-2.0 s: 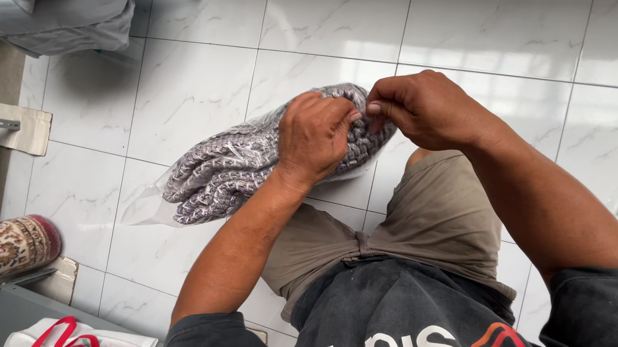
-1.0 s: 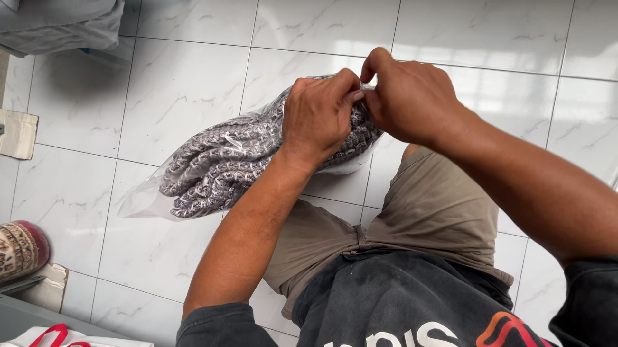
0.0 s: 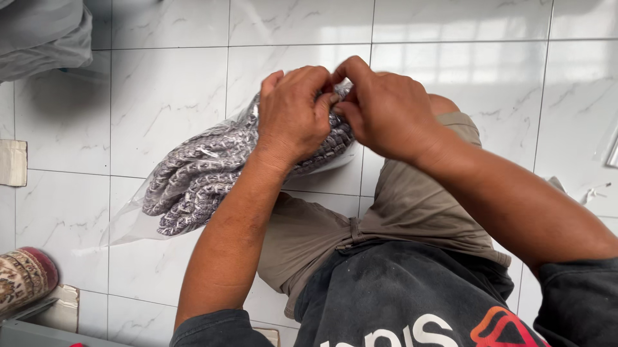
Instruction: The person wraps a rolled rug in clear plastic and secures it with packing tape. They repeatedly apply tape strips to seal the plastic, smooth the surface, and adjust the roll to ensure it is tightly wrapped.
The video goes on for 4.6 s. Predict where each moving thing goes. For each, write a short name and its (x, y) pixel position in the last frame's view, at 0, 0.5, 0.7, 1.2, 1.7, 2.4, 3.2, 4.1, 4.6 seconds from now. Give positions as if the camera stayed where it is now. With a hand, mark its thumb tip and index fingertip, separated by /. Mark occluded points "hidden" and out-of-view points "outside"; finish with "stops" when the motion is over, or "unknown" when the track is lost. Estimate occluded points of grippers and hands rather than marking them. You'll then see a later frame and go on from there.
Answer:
rolled rug in clear plastic: (243, 162) (254, 152) (312, 131) (335, 123) (335, 127) (337, 125) (316, 127) (304, 133) (248, 162)
blue tape dispenser: hidden (467, 138) (467, 138) (449, 152) (454, 142) (444, 136) (445, 137) (448, 134) (437, 135)
strip of clear tape: hidden hidden hidden hidden hidden hidden hidden (488, 155) (373, 111)
left hand: (332, 92)/(332, 91) (330, 87)/(327, 91) (323, 88)/(327, 90) (326, 88)/(331, 86) (320, 90)/(325, 88) (315, 90)/(319, 90) (328, 84)/(334, 82) (323, 89)/(329, 85) (335, 85)/(328, 79)
right hand: (343, 105)/(346, 81) (394, 105)/(394, 90) (510, 115)/(507, 112) (452, 174)/(455, 175) (467, 174)/(467, 179) (460, 179)/(458, 183) (468, 176)/(472, 186) (504, 167)/(520, 169) (392, 119)/(409, 99)

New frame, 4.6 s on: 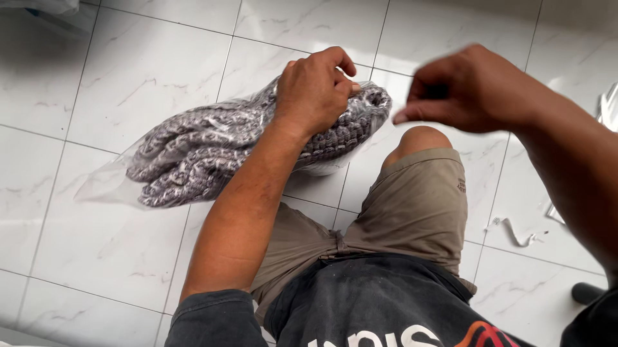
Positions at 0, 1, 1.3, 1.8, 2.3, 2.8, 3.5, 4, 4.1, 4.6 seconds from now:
rolled rug in clear plastic: (251, 143) (259, 139) (258, 141) (257, 143) (255, 142) (246, 144) (244, 137) (264, 129) (277, 132) (290, 129)
strip of clear tape: (388, 116) (363, 95) (374, 92) (373, 87) hidden hidden hidden hidden hidden hidden
left hand: (355, 84)/(349, 76) (360, 84)/(354, 79) (362, 85)/(353, 80) (360, 87)/(351, 82) (358, 84)/(352, 76) (357, 123)/(344, 72) (350, 145)/(347, 89) (342, 143)/(330, 90) (338, 147)/(324, 96) (405, 193)/(407, 184)
right hand: (406, 125)/(423, 111) (365, 110)/(422, 88) (382, 96)/(414, 93) (388, 87)/(395, 97) (386, 112)/(393, 88) (343, 140)/(349, 93) (369, 154)/(406, 102) (412, 148)/(425, 115) (463, 150)/(467, 141) (434, 186)/(437, 183)

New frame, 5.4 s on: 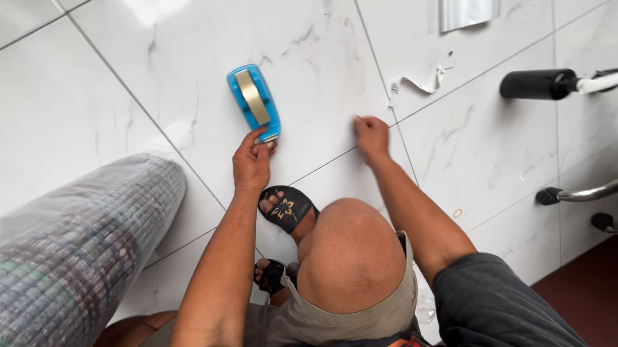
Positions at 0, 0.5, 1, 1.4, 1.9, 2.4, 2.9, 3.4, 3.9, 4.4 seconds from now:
rolled rug in clear plastic: (82, 251) (82, 251) (82, 251) (82, 251) (82, 251) (82, 251) (82, 251) outside outside outside
blue tape dispenser: (253, 101) (259, 98) (258, 96) (260, 92) (257, 88) (229, 118) hidden hidden hidden hidden
strip of clear tape: hidden hidden hidden (295, 152) (305, 158) (250, 166) hidden hidden hidden outside
left hand: (268, 141)/(268, 126) (272, 139)/(273, 123) (273, 140)/(274, 125) (275, 133)/(278, 116) (280, 127)/(265, 125) (171, 335)/(184, 316) outside outside outside outside
right hand: (350, 113)/(351, 123) (344, 138)/(345, 148) (271, 124)/(276, 129) (306, 181)/(310, 187) (322, 188)/(326, 190) (255, 109)/(266, 105) (104, 255)/(115, 230) outside outside outside

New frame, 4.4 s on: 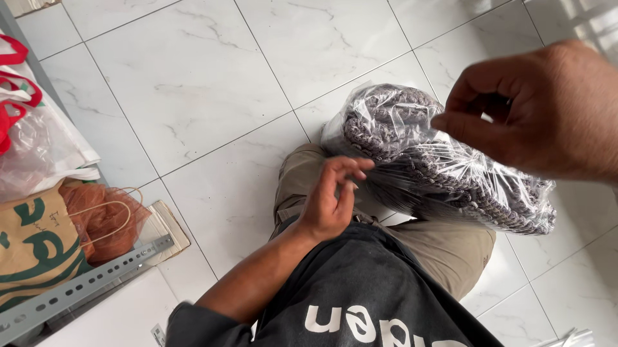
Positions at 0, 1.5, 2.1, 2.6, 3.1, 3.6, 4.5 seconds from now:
rolled rug in clear plastic: (439, 169) (435, 161) (435, 154) (423, 146) (426, 150) (432, 152) (433, 152)
strip of clear tape: (417, 127) (356, 98) (345, 88) (333, 97) (346, 92) (344, 95) (333, 99)
left hand: (345, 179)/(350, 167) (323, 74)/(329, 74) (312, 69)/(320, 76) (319, 64)/(325, 75) (323, 79)/(326, 77) (329, 82)/(334, 76) (304, 73)/(318, 79)
right hand: (440, 131)/(462, 121) (397, 118)/(399, 120) (383, 106)/(394, 78) (356, 117)/(357, 109) (378, 91)/(373, 110) (362, 117)/(366, 114) (356, 125)/(347, 116)

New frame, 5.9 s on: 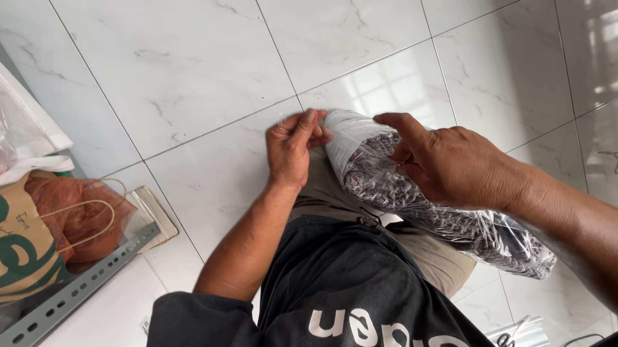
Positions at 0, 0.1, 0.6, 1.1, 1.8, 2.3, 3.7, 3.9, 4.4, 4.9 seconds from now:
rolled rug in clear plastic: (435, 202) (435, 202) (443, 182) (426, 170) (367, 109) (320, 93) stops
blue tape dispenser: hidden hidden hidden hidden hidden (425, 251) (421, 250) (417, 248) (423, 237) (423, 237)
strip of clear tape: hidden hidden hidden hidden hidden hidden (377, 275) (377, 277) (500, 289) (430, 182)
left hand: (313, 110)/(323, 119) (318, 113)/(330, 120) (345, 136)/(349, 124) (393, 184)/(391, 120) (404, 208)/(484, 139) (412, 295)/(418, 284) (406, 270)/(406, 259) (402, 266)/(401, 255) (508, 289)/(516, 288) (490, 170)/(492, 163)
right hand: (398, 169)/(378, 113) (401, 167)/(384, 98) (370, 195)/(361, 145) (416, 254)/(459, 222) (491, 251)/(558, 236) (401, 304)/(398, 304) (359, 288)/(355, 288) (361, 296)/(357, 296) (447, 290)/(447, 285) (390, 207)/(389, 202)

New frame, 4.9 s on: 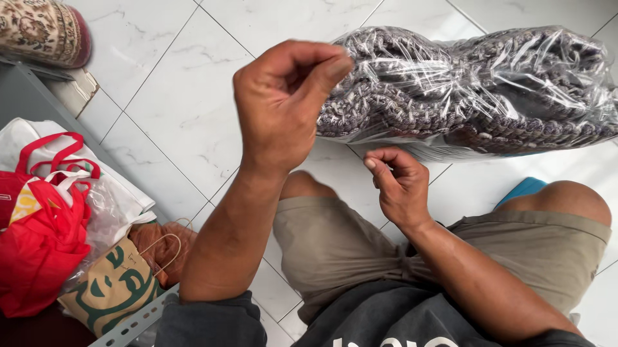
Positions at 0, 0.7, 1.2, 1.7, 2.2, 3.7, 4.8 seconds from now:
rolled rug in clear plastic: (459, 94) (458, 101) (431, 122) (442, 108) (436, 116) (395, 94) (375, 102)
blue tape dispenser: (521, 191) (521, 191) (521, 191) (521, 191) (521, 191) (521, 191) (514, 202)
strip of clear tape: (360, 114) (382, 95) (374, 50) (368, 47) (347, 66) hidden hidden
left hand: (344, 66)/(343, 58) (375, 51)/(373, 41) (380, 40)/(378, 26) (355, 76)/(362, 59) (333, 91)/(334, 93) (482, 178)/(543, 74) (486, 223)/(499, 221)
right hand: (371, 162)/(369, 157) (382, 138)/(396, 147) (373, 64)/(385, 46) (372, 31)/(380, 32) (350, 34)/(364, 40) (527, 249)/(532, 248) (508, 236)/(502, 239)

